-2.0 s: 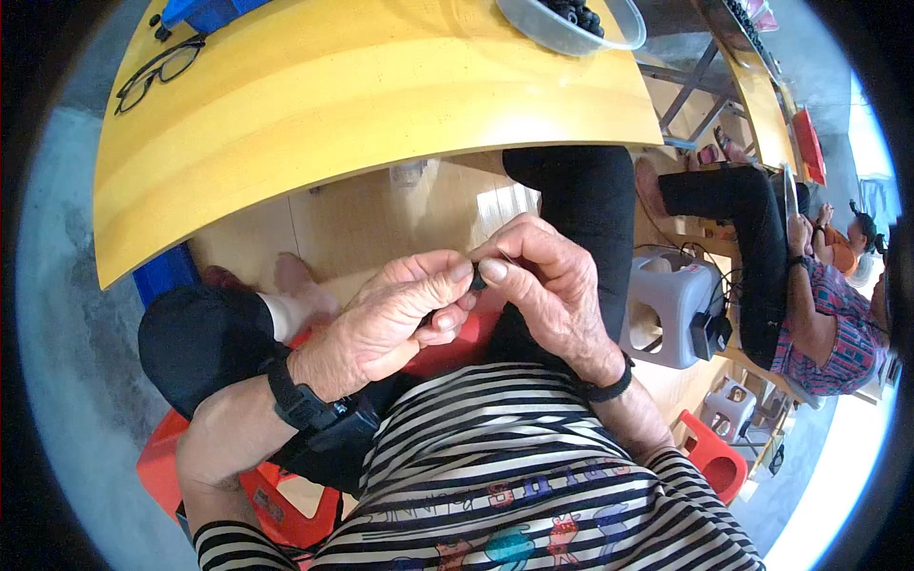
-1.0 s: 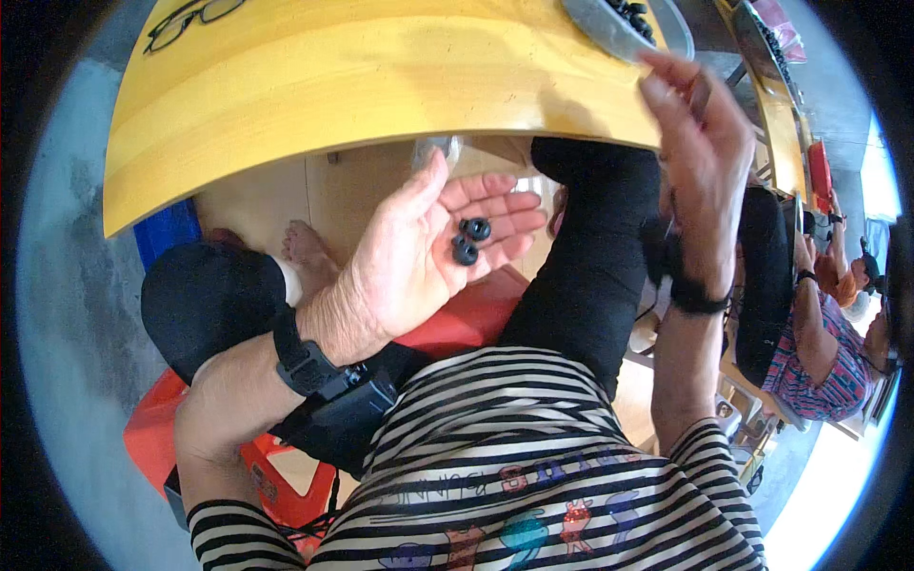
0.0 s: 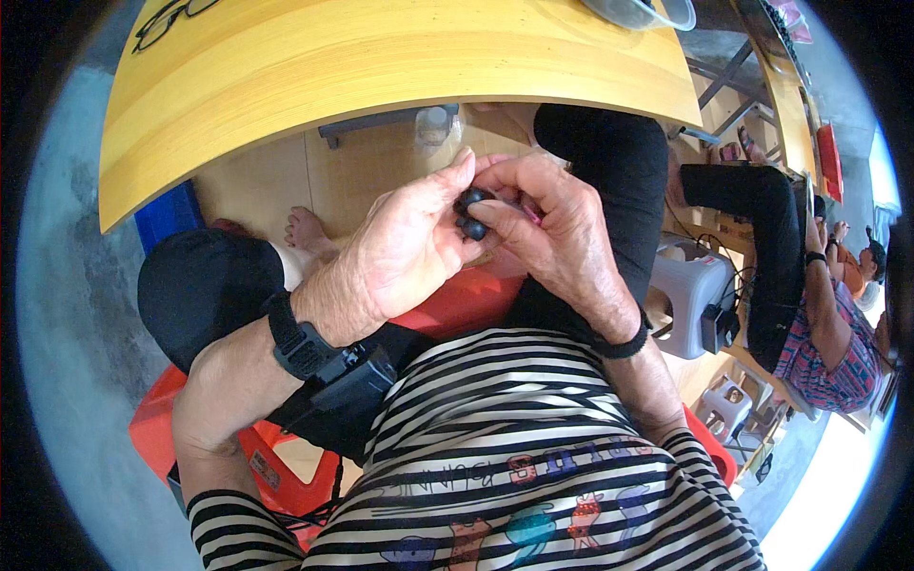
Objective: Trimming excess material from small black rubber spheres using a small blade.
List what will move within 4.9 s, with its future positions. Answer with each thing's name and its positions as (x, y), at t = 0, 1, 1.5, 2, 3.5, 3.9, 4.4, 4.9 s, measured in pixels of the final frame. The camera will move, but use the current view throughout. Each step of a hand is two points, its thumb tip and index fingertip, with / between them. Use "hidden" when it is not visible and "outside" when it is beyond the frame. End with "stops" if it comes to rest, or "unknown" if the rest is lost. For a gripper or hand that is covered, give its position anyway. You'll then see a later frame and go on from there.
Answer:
small blade with pink handle: (526, 211) (579, 178) (571, 170) (565, 174) (525, 230) (525, 226) (535, 186) (546, 215)
black rubber sphere: (476, 201) (507, 200) (512, 211) (511, 214) (514, 207) (512, 206) (516, 220) (518, 222)
black rubber sphere: (474, 227) (471, 231) (475, 238) (472, 238) (473, 235) (472, 235) (480, 248) hidden
left hand: (454, 151)/(508, 163) (489, 191)/(512, 205) (490, 200)/(513, 217) (491, 201)/(511, 215) (495, 195)/(515, 209) (492, 195)/(514, 209) (497, 208)/(523, 218) (502, 216)/(526, 228)
right hand: (482, 213)/(485, 183) (518, 197)/(514, 188) (528, 189)/(517, 200) (519, 195)/(514, 202) (531, 242)/(535, 231) (531, 240)/(537, 228) (541, 206)/(543, 204) (514, 236)/(516, 225)

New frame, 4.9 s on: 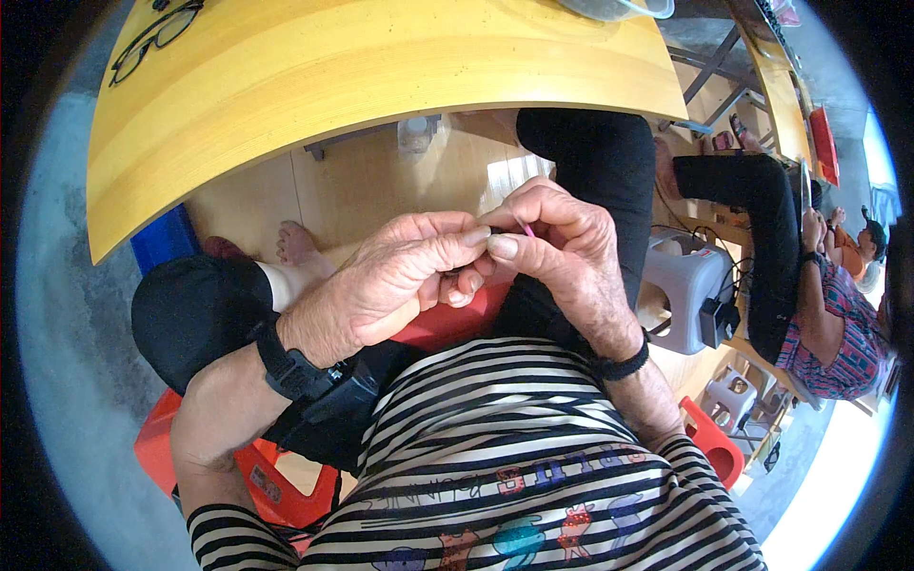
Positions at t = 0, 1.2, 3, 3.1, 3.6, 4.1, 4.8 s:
small blade with pink handle: (523, 226) (546, 219) (547, 201) (549, 193) (568, 190) (551, 242) (508, 263)
left hand: (475, 229)/(502, 240) (466, 213)/(493, 225) (467, 233)/(487, 236) (473, 232)/(490, 235) (472, 233)/(494, 230) (471, 232)/(498, 224) (472, 228)/(491, 223)
right hand: (490, 249)/(492, 237) (504, 241)/(500, 206) (490, 239)/(490, 224) (496, 232)/(492, 224) (522, 229)/(507, 214) (567, 252)/(532, 224) (514, 279)/(520, 253)

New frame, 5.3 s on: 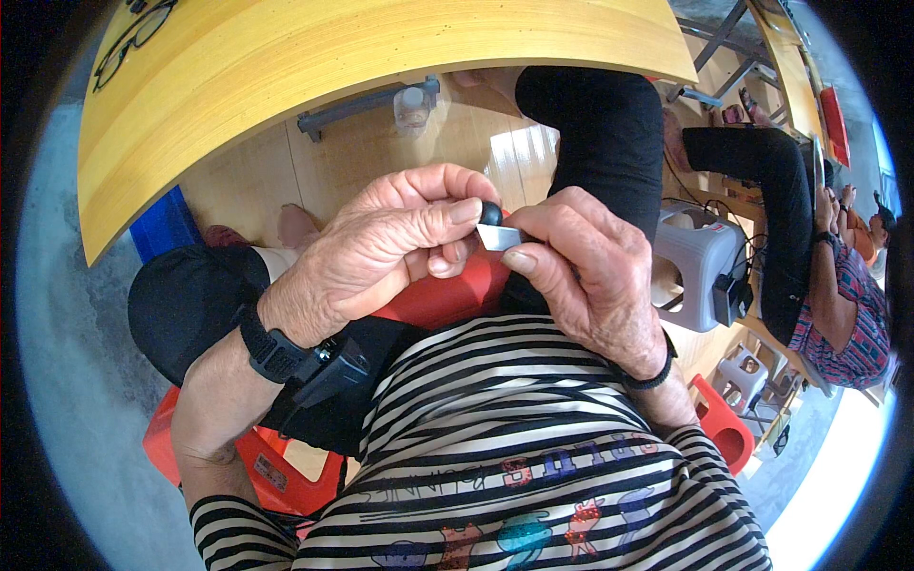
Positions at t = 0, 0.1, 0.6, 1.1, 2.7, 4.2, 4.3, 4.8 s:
small blade with pink handle: (501, 237) (501, 237) (499, 228) (547, 157) (730, 2) hidden hidden hidden
black rubber sphere: (488, 214) (488, 214) (485, 208) (486, 218) outside hidden hidden hidden
black rubber sphere: hidden hidden hidden hidden hidden (431, 139) (432, 140) (443, 153)
left hand: (469, 201)/(488, 196) (469, 201)/(488, 196) (464, 195)/(487, 193) (470, 205)/(490, 199) (448, 186)/(483, 181) (404, 128)/(443, 132) (404, 129)/(441, 137) (420, 136)/(457, 142)
right hand: (509, 258)/(519, 229) (508, 255)/(519, 229) (505, 246)/(516, 225) (552, 173)/(551, 177) outside unknown

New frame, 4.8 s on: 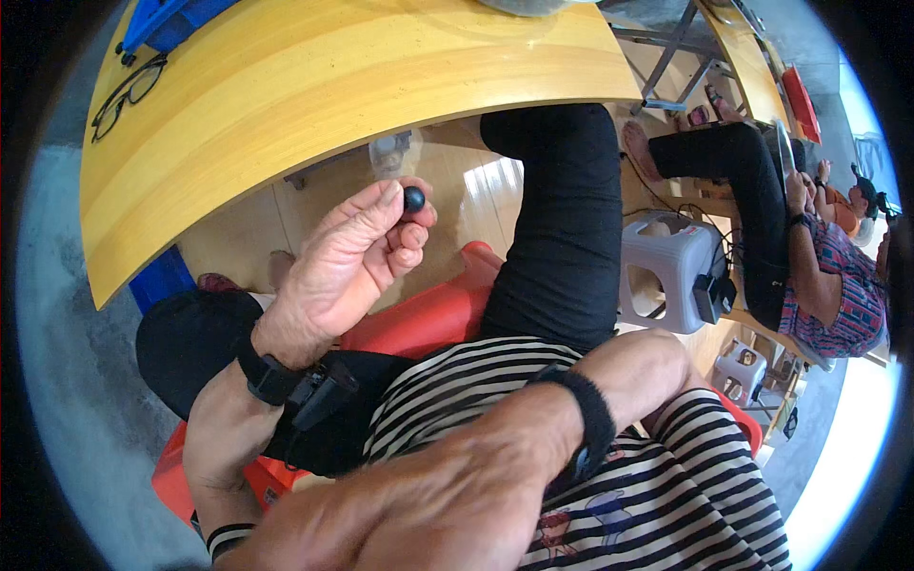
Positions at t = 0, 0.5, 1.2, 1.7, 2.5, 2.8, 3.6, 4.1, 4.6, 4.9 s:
small blade with pink handle: hidden (531, 199) (503, 198) (520, 221) (489, 230) (499, 222) (496, 215) (510, 200) (494, 251) (475, 263)
black rubber sphere: (411, 200) (439, 225) (443, 237) (443, 228) (456, 237) (456, 237) (457, 251) (458, 245) stops
left hand: (390, 187)/(422, 189) (416, 205)/(448, 215) (419, 223)/(445, 234) (419, 219)/(448, 228) (430, 226)/(459, 243) (426, 230)/(454, 228) (437, 239)/(460, 246) (437, 240)/(463, 243) stops
right hand: outside (472, 247)/(484, 197) (452, 237)/(451, 223) (485, 248)/(484, 208) (466, 251)/(458, 216) (455, 259)/(452, 220) (463, 248)/(456, 233) (473, 236)/(466, 224) (507, 265)/(503, 252) (486, 276)/(488, 263)

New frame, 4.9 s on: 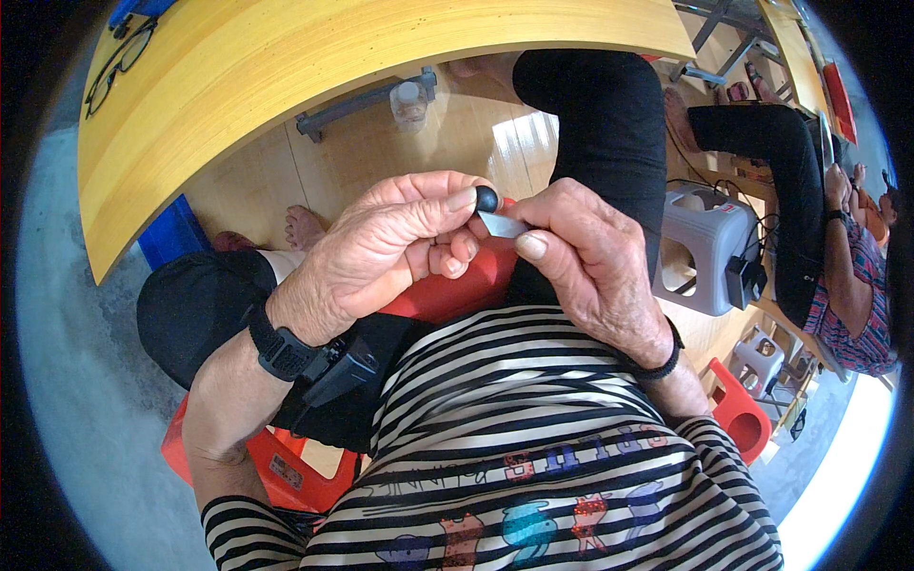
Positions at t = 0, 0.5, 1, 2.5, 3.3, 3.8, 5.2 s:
small blade with pink handle: (506, 226) (502, 219) (500, 219) (498, 188) (486, 92) (477, 34) (439, 25)
black rubber sphere: (484, 200) (486, 201) (486, 201) (480, 222) hidden hidden hidden
left hand: (462, 192)/(492, 196) (466, 192)/(496, 202) (463, 194)/(494, 201) (465, 206)/(491, 215) (479, 188)/(505, 198) unknown
right hand: (518, 242)/(520, 226) (512, 235)/(519, 220) (511, 234)/(517, 219) (482, 213)/(490, 206) outside (500, 21)/(484, 7) (476, 17)/outside

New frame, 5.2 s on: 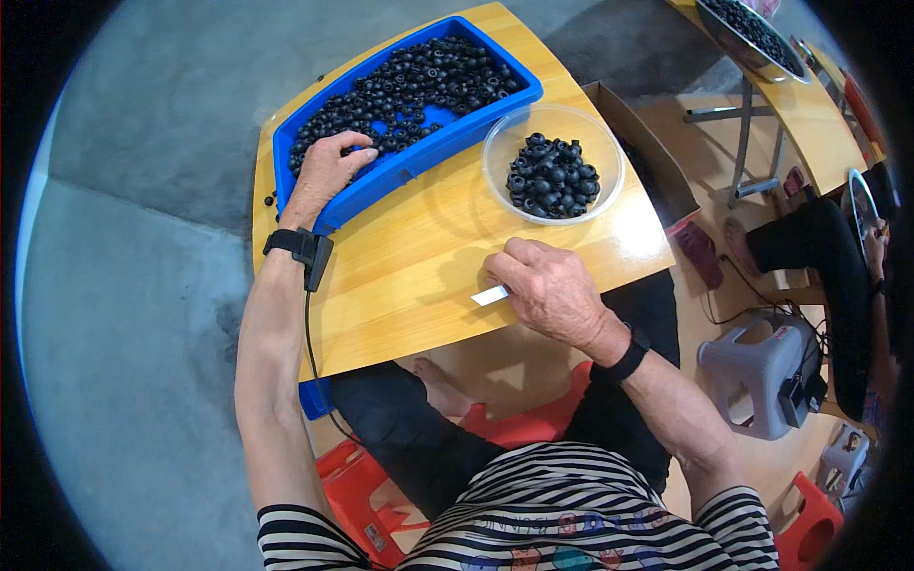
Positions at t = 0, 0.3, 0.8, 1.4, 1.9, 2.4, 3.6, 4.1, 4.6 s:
small blade with pink handle: (493, 295) (490, 295) (518, 307) (571, 254) (708, 191) hidden (538, 302) (513, 289) (487, 385)
clear plastic bowl: (553, 166) (553, 166) (553, 166) (564, 172) (682, 155) (603, 146) (513, 221) (488, 198) (488, 198)
pile of trimmed black rubber spheres: (551, 177) (551, 177) (551, 177) (571, 187) (682, 160) (605, 151) hidden hidden hidden
handful of black rubber spheres: hidden (309, 148) (331, 150) hidden hidden hidden (377, 296) (449, 363) (460, 396)
left hand: (373, 150)/(367, 145) (300, 121)/(311, 124) (329, 117)/(328, 122) (371, 132)/(367, 138) (367, 133)/(364, 142) (359, 135)/(357, 145) (363, 260)/(382, 263) (438, 326)/(463, 336) (454, 349)/(481, 359)
right hand: (514, 283)/(504, 276) (515, 282)/(503, 276) (529, 278)/(515, 255) (591, 236)/(587, 218) (706, 182)/(707, 181) (627, 148)/(628, 144) (558, 281)/(548, 278) (520, 281)/(506, 251) (473, 394)/(478, 368)

